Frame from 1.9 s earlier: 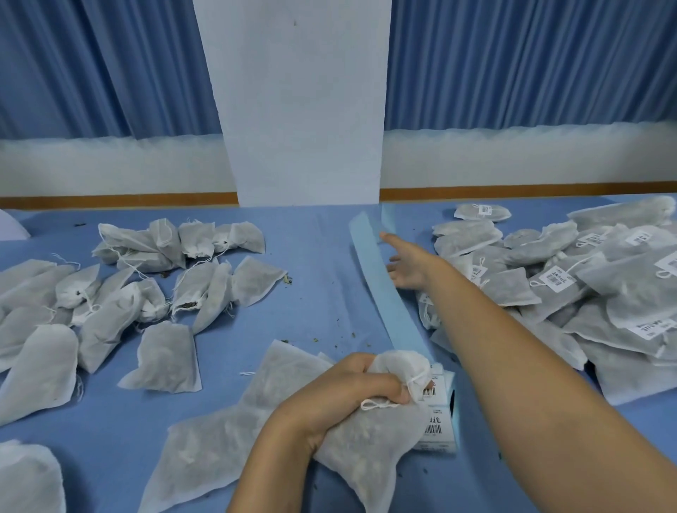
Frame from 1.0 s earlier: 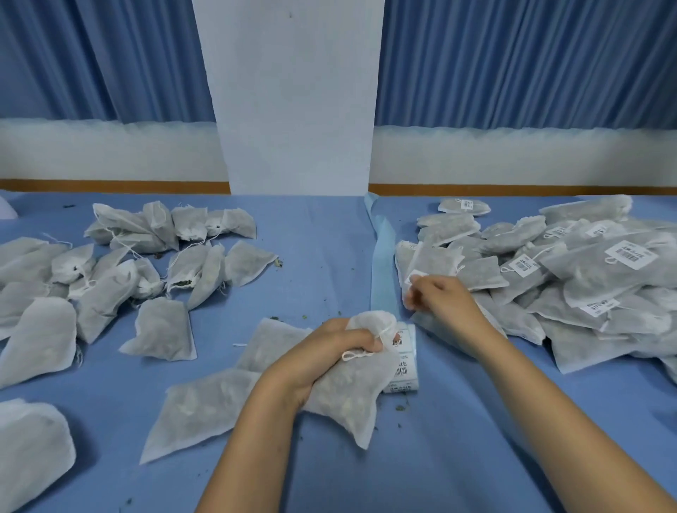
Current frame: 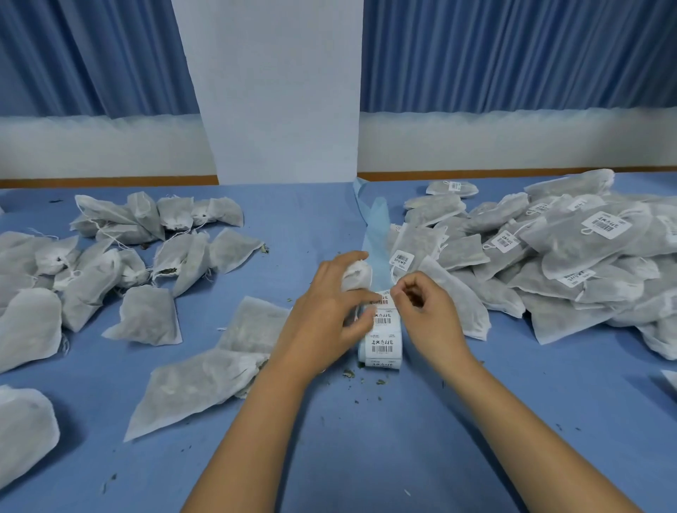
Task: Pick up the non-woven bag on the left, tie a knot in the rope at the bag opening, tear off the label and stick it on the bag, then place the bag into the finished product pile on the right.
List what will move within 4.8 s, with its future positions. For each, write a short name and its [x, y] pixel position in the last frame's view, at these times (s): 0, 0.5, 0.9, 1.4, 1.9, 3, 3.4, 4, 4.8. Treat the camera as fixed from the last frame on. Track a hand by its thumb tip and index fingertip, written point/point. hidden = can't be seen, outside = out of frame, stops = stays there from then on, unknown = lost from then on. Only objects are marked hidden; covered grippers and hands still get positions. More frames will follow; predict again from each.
white non-woven drawstring bag: [344, 312] [343, 311] [336, 316] [296, 307] [303, 308] [304, 307] [321, 301] [334, 308] [333, 310]
label roll with blue backing strip: [381, 336] [380, 339] [377, 339] [366, 331] [384, 331] [381, 318] [385, 329] stops
white barcode label: [382, 299] [373, 307] [366, 294] [313, 267] [319, 271] [319, 268] [350, 272] [386, 277] [358, 295]
left hand: [377, 307]/[383, 300] [385, 307]/[383, 302] [355, 286]/[362, 300] [301, 259]/[311, 267] [307, 264]/[318, 272] [305, 261]/[315, 267] [332, 269]/[344, 274] [337, 272]/[349, 253] [348, 291]/[344, 246]
right hand: [392, 289]/[391, 294] [381, 308]/[384, 296] [375, 313]/[387, 298] [363, 317]/[390, 301] [363, 314]/[368, 291] [384, 290]/[403, 277] [341, 278]/[340, 253] [396, 269]/[402, 276] [370, 292]/[373, 291]

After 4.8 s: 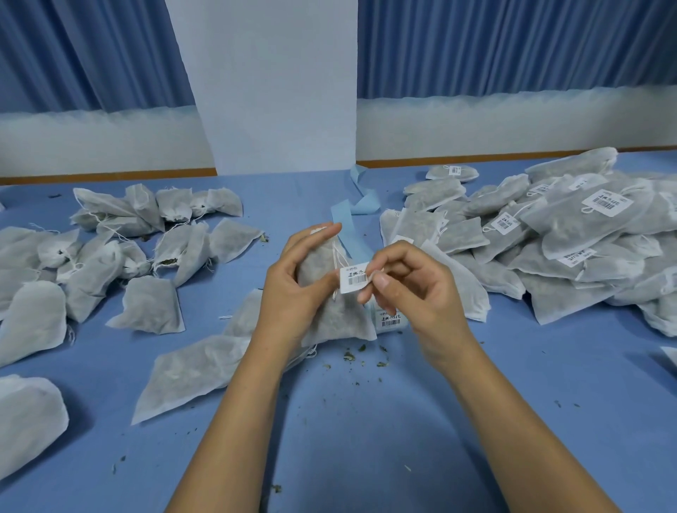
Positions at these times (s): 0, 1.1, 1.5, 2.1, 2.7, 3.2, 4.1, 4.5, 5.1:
white non-woven drawstring bag: [332, 294] [338, 297] [337, 291] [346, 287] [406, 251] [507, 212] [485, 242] stops
white non-woven drawstring bag: [249, 315] [249, 315] [249, 315] [249, 315] [249, 315] [249, 315] [265, 313] [272, 313] [264, 319]
white barcode label: [355, 277] [347, 278] [338, 272] [354, 278] [408, 238] [529, 198] [495, 233] stops
left hand: [347, 275]/[342, 230] [343, 275]/[347, 231] [331, 265]/[332, 224] [342, 254]/[332, 241] [411, 232]/[394, 232] [430, 235]/[407, 209] unknown
right hand: [368, 273]/[370, 272] [361, 287]/[355, 285] [356, 273]/[368, 278] [347, 291]/[356, 284] [413, 259]/[415, 268] [496, 231]/[488, 240] unknown

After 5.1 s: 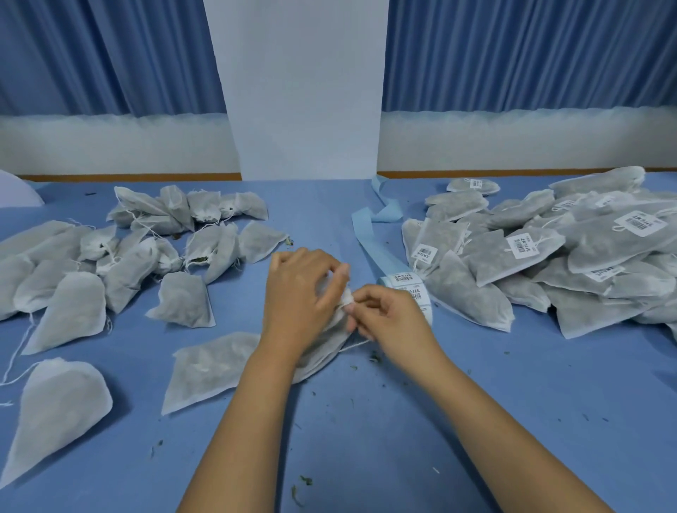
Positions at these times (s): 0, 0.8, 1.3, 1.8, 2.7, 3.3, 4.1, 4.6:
white non-woven drawstring bag: [315, 312] [325, 330] [333, 339] [325, 321] [332, 343] [320, 347] [344, 299] [332, 283]
left hand: [343, 261]/[341, 278] [356, 267]/[367, 269] [386, 310]/[385, 313] [357, 270]/[360, 278] [370, 280]/[375, 296] [369, 279]/[375, 294] [340, 274]/[345, 274] [329, 273]/[335, 247]
right hand: [344, 306]/[343, 313] [368, 292]/[366, 297] [398, 270]/[394, 272] [365, 301]/[363, 307] [376, 286]/[375, 291] [424, 262]/[418, 266] [353, 313]/[355, 316] [418, 280]/[426, 275]

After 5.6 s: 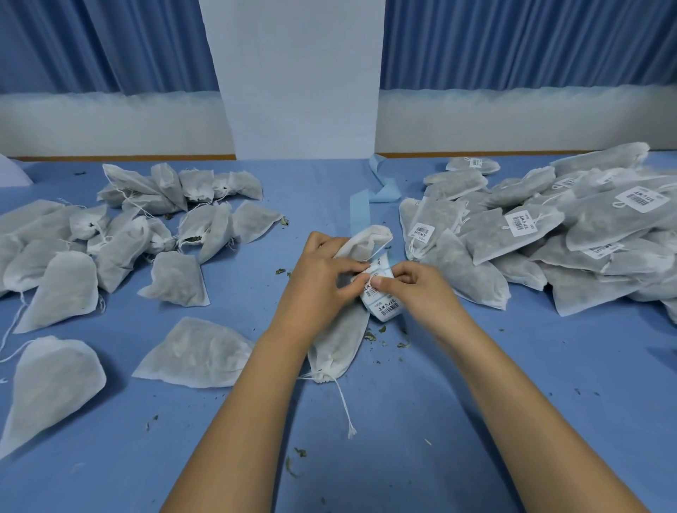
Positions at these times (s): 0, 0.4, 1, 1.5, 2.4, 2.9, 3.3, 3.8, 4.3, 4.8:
white non-woven drawstring bag: [349, 259] [350, 260] [350, 260] [311, 232] [336, 235] [349, 251] [358, 259] [357, 262] [360, 268] [417, 259]
label roll with blue backing strip: [383, 294] [384, 294] [384, 294] [393, 284] [396, 289] stops
white barcode label: [379, 271] [380, 270] [380, 269] [335, 235] [405, 253] [365, 250] [370, 253] [370, 261] [370, 263] [427, 239]
left hand: [367, 274]/[366, 260] [370, 275]/[371, 262] [366, 269]/[374, 263] [325, 233]/[331, 225] [360, 241]/[361, 226] [362, 258]/[368, 247] [377, 266]/[369, 227] [368, 247]/[359, 220] [365, 238]/[351, 221] [428, 215]/[411, 197]
right hand: [371, 279]/[375, 281] [371, 276]/[378, 281] [373, 269]/[387, 284] [392, 257]/[402, 278] [418, 249]/[424, 261] [374, 251]/[379, 259] [375, 252]/[381, 264] [367, 258]/[379, 275] [367, 261]/[379, 242] [444, 250]/[441, 248]

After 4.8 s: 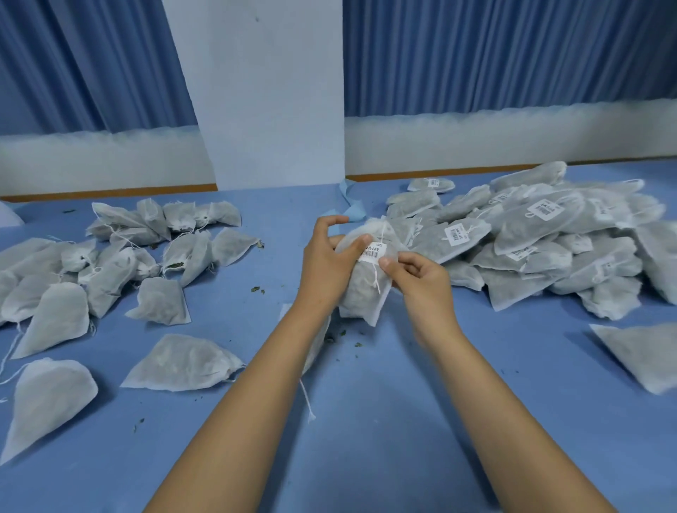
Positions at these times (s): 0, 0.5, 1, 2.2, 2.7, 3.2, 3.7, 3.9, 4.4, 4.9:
white non-woven drawstring bag: [368, 270] [453, 213] [439, 223] stops
white non-woven drawstring bag: [309, 336] [309, 336] [309, 333] [261, 312] [253, 303] [266, 318] [267, 314] [266, 312] [274, 321] [271, 323]
left hand: [367, 233]/[352, 219] [413, 207]/[387, 203] [305, 318]/[287, 312] [304, 282]/[323, 283] [297, 277]/[299, 285] [303, 290]/[309, 287] [300, 277]/[303, 276] [298, 274]/[299, 281] [306, 280]/[310, 291] [300, 277]/[309, 290]
right hand: [381, 261]/[380, 259] [465, 217]/[451, 218] [388, 267]/[380, 260] [293, 295]/[285, 305] [340, 260]/[336, 267] [312, 281]/[306, 285] [307, 287]/[307, 293] [299, 284]/[304, 292] [311, 281]/[312, 286] [315, 276]/[313, 281]

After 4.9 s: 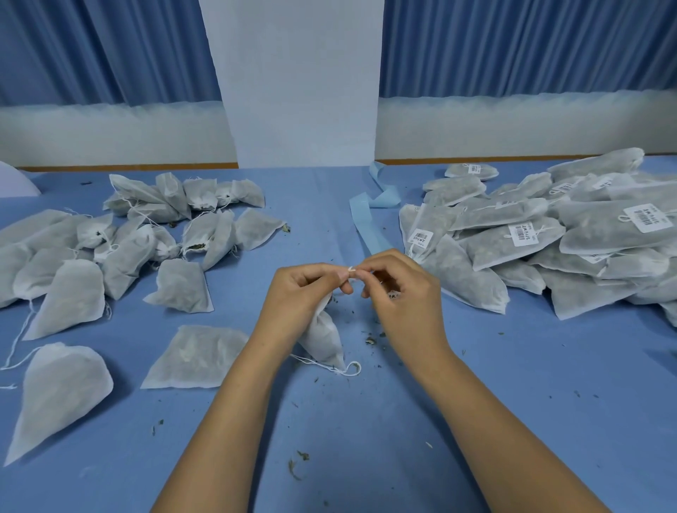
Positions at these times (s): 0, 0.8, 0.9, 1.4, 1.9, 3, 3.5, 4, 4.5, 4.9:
white non-woven drawstring bag: [322, 328] [307, 297] [308, 295] [317, 281] [334, 276] [298, 288] [318, 287] [323, 279] [328, 284] [333, 279]
label roll with blue backing strip: [393, 288] [393, 288] [393, 288] [393, 288] [376, 292] [377, 292] [375, 294] [375, 294] [375, 294] hidden
white barcode label: hidden [394, 275] [394, 275] [387, 272] [380, 270] [321, 248] [357, 274] [372, 273] [334, 272] [349, 275]
left hand: [343, 269]/[355, 285] [289, 256]/[277, 277] [291, 252]/[287, 266] [318, 264]/[294, 211] [348, 275]/[357, 266] [308, 250]/[309, 247] [344, 272]/[345, 254] [353, 280]/[347, 243] [339, 283]/[348, 229] [362, 291]/[358, 231]
right hand: [361, 269]/[358, 274] [327, 295]/[327, 301] [332, 295]/[332, 299] [352, 280]/[354, 284] [372, 294]/[393, 278] [371, 280]/[406, 289] [384, 246]/[388, 297] [386, 266]/[390, 281] [349, 274]/[351, 283] [349, 273]/[358, 287]

